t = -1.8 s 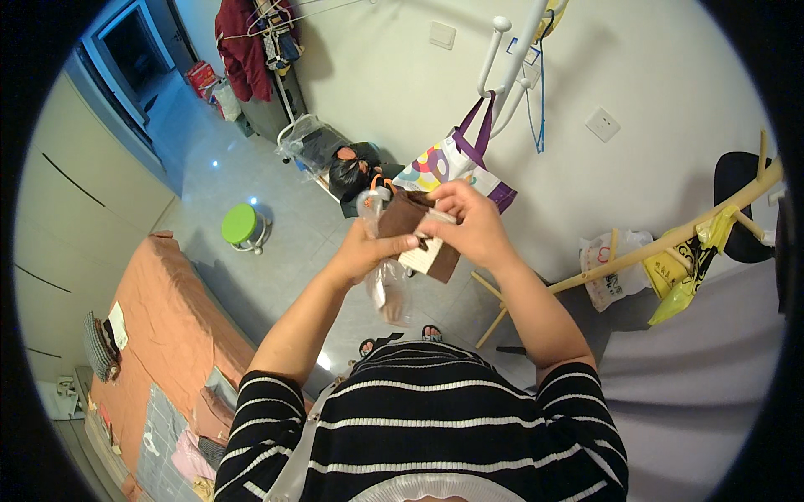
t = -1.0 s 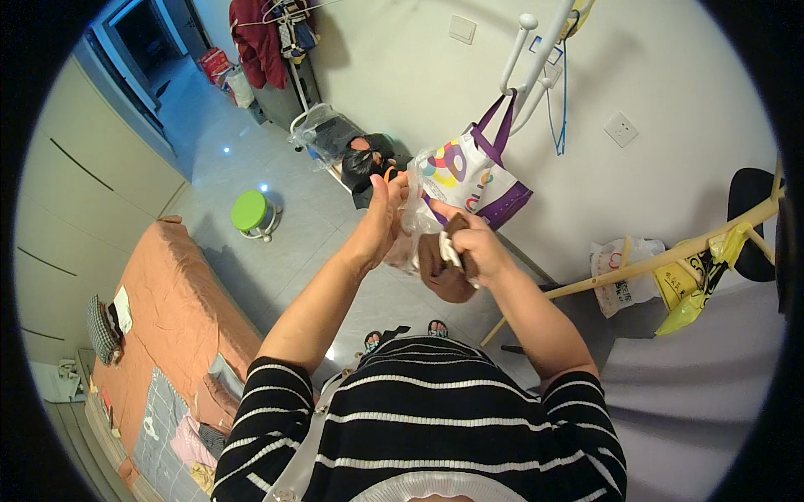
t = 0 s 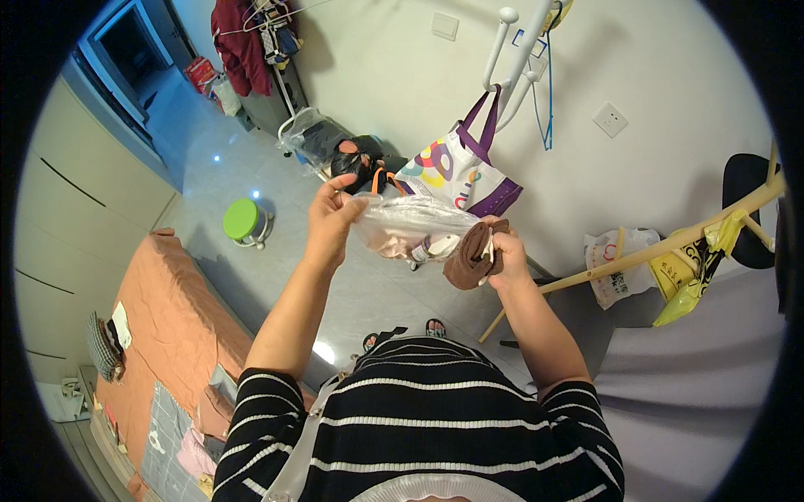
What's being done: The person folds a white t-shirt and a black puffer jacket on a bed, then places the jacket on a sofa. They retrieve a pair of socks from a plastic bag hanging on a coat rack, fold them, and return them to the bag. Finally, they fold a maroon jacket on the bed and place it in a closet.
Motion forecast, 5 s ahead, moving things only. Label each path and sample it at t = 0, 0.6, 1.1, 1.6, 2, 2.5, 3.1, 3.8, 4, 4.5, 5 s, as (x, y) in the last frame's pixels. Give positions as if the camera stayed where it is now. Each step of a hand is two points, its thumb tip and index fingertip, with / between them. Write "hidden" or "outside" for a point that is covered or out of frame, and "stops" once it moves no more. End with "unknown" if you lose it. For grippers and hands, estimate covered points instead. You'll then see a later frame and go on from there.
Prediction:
brown and cream sock bundle: (472, 256) (476, 269) (484, 274) (400, 222) (379, 252) (393, 231) (407, 258) (432, 265) hidden hidden hidden
clear plastic bag: (412, 230) (423, 233) (426, 235) (393, 252) (379, 265) (399, 242) (409, 262) (434, 259) (459, 278) (535, 300) (574, 287)
left hand: (363, 202)/(359, 185) (371, 193)/(375, 192) (394, 191)/(399, 181) (381, 187)/(394, 169) (382, 191)/(398, 175) (372, 192)/(387, 180) (372, 216)/(376, 199) (449, 223)/(437, 192) (462, 251)/(459, 222) (529, 267)/(535, 251) (588, 256)/(583, 265)
right hand: (488, 241)/(479, 225) (489, 259)/(477, 244) (494, 264)/(485, 245) (415, 224)/(411, 200) (377, 249)/(383, 238) (390, 262)/(391, 243) (445, 236)/(436, 242) (450, 227)/(451, 215) (459, 253)/(463, 249) (532, 277)/(529, 270) (581, 280)/(577, 283)

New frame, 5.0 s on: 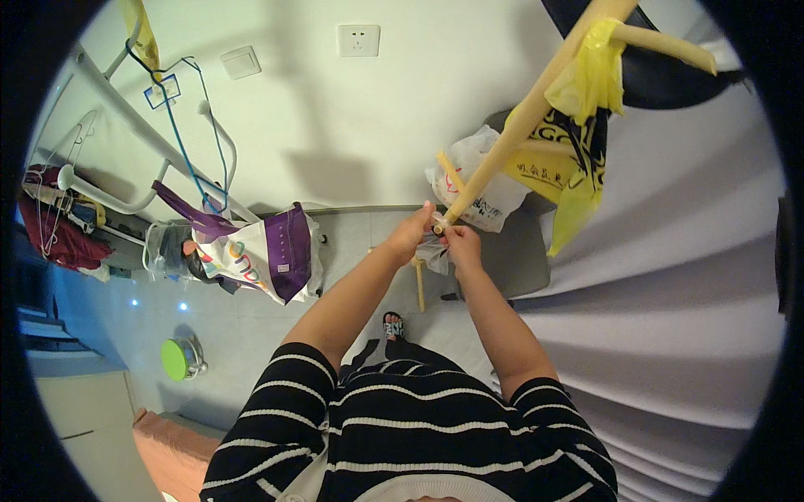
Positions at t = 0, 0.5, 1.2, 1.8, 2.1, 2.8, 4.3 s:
white and purple tote bag: (255, 255) (255, 255) (227, 265) (158, 305) (224, 328) (255, 309) (295, 309)
left hand: (429, 206)/(436, 210) (336, 234)/(326, 218) (160, 198)/(167, 202) (78, 268)/(82, 245) (163, 289)/(173, 274) (246, 315)/(251, 312) (246, 354)/(238, 349)
right hand: (445, 229)/(443, 232) (404, 260)/(411, 251) (218, 258)/(235, 250) (161, 339)/(177, 319) (200, 337)/(210, 337) (234, 282)/(240, 291) (281, 278)/(283, 282)

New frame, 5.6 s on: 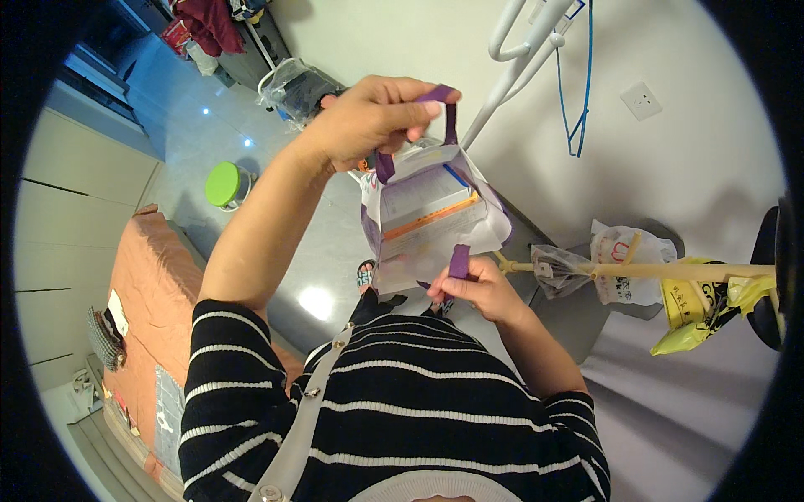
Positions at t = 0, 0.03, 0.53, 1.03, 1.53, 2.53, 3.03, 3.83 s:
white and purple tote bag: (431, 217) (432, 215) (423, 229) (467, 251) (514, 329) (613, 303) (580, 294) (580, 294)
left hand: (438, 108)/(454, 105) (444, 112)/(461, 109) (452, 233)/(460, 195) (487, 270)/(501, 262) (532, 333)/(538, 324) (604, 323)/(611, 308) (470, 263)/(469, 251) (292, 188)/(293, 186)
right hand: (443, 288)/(436, 287) (445, 283)/(438, 282) (468, 208)/(447, 194) (495, 269)/(513, 240) (567, 357)/(570, 341) (625, 295)/(628, 289) (511, 309)/(510, 303) (353, 168)/(353, 168)

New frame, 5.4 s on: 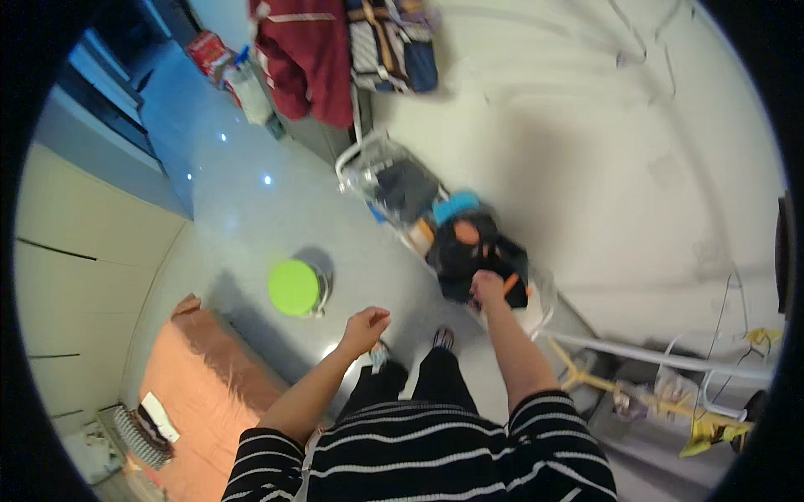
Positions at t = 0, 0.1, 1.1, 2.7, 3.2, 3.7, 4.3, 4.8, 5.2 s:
maroon jacket: (303, 60) (303, 60) outside (161, 8) (146, 135) (166, 358) (196, 488) (241, 444) (239, 447)
left hand: (389, 316)/(387, 311) (384, 301)/(381, 295) unknown
right hand: (476, 277)/(472, 282) (469, 269)/(466, 272) (343, 77)/(347, 74) (336, 53)/(364, 33) (222, 120)/(234, 76) (100, 254)/(99, 239) (118, 471)/(113, 456) (232, 432)/(209, 405) (185, 385)/(185, 379)

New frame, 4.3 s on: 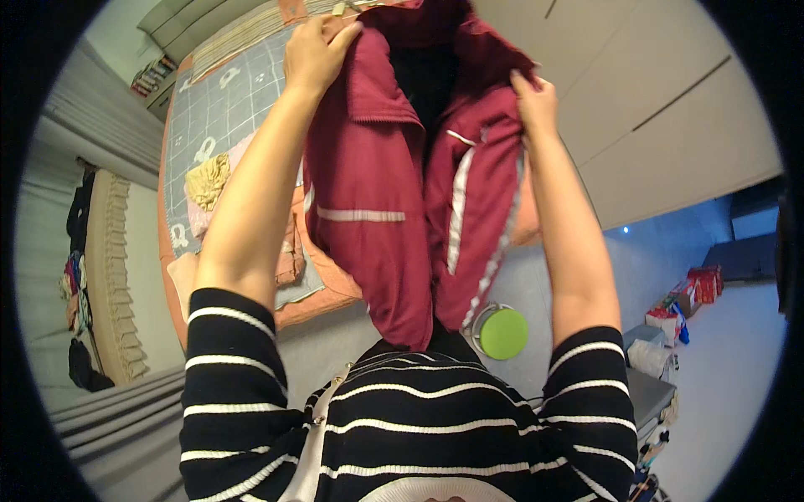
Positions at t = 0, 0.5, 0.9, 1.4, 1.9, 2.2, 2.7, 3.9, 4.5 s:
maroon jacket: (417, 176) (402, 184) (399, 178) (398, 179) (396, 178) (422, 164) (414, 183) (396, 176) (409, 191)
left hand: (357, 26)/(330, 19) (401, 261)/(360, 255) (344, 211)/(341, 202) (305, 254)/(301, 253) (325, 245)/(322, 236) (336, 250)/(345, 244) (350, 230)/(332, 226) (386, 269)/(375, 246) (358, 273)/(349, 274)
right hand: (514, 72)/(525, 75) (436, 231)/(472, 216) (502, 197)/(506, 198) (405, 246)/(412, 228) (476, 213)/(473, 201) (542, 157)/(537, 151) (416, 206)/(417, 203) (419, 161)/(424, 153) (501, 209)/(508, 214)

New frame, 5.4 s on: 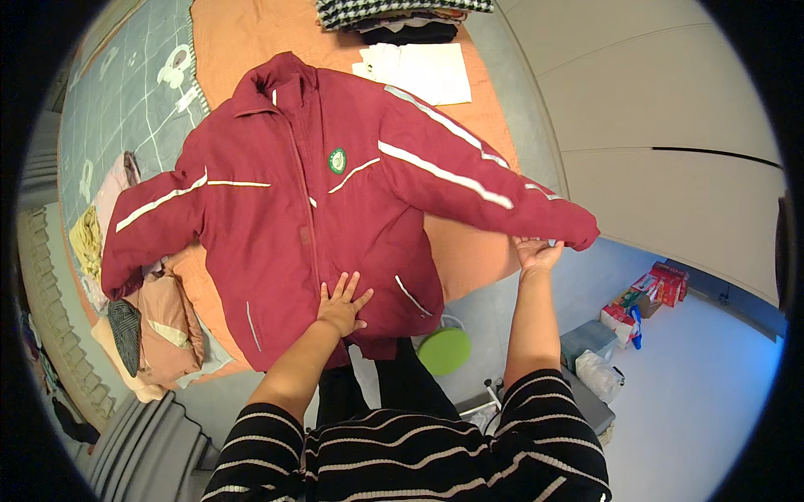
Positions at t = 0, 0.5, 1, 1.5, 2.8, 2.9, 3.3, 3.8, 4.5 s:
maroon jacket: (314, 213) (310, 213) (294, 206) (283, 217) (313, 229) (311, 238) (283, 188) (293, 176) (299, 169)
right hand: (567, 229)/(547, 215) (555, 214)/(545, 209) (275, 205)/(267, 168) (311, 208)/(317, 164) (410, 319)/(414, 299) (412, 331)/(408, 314) (440, 164)/(414, 176) (378, 150)/(405, 125) (401, 130)/(427, 129)

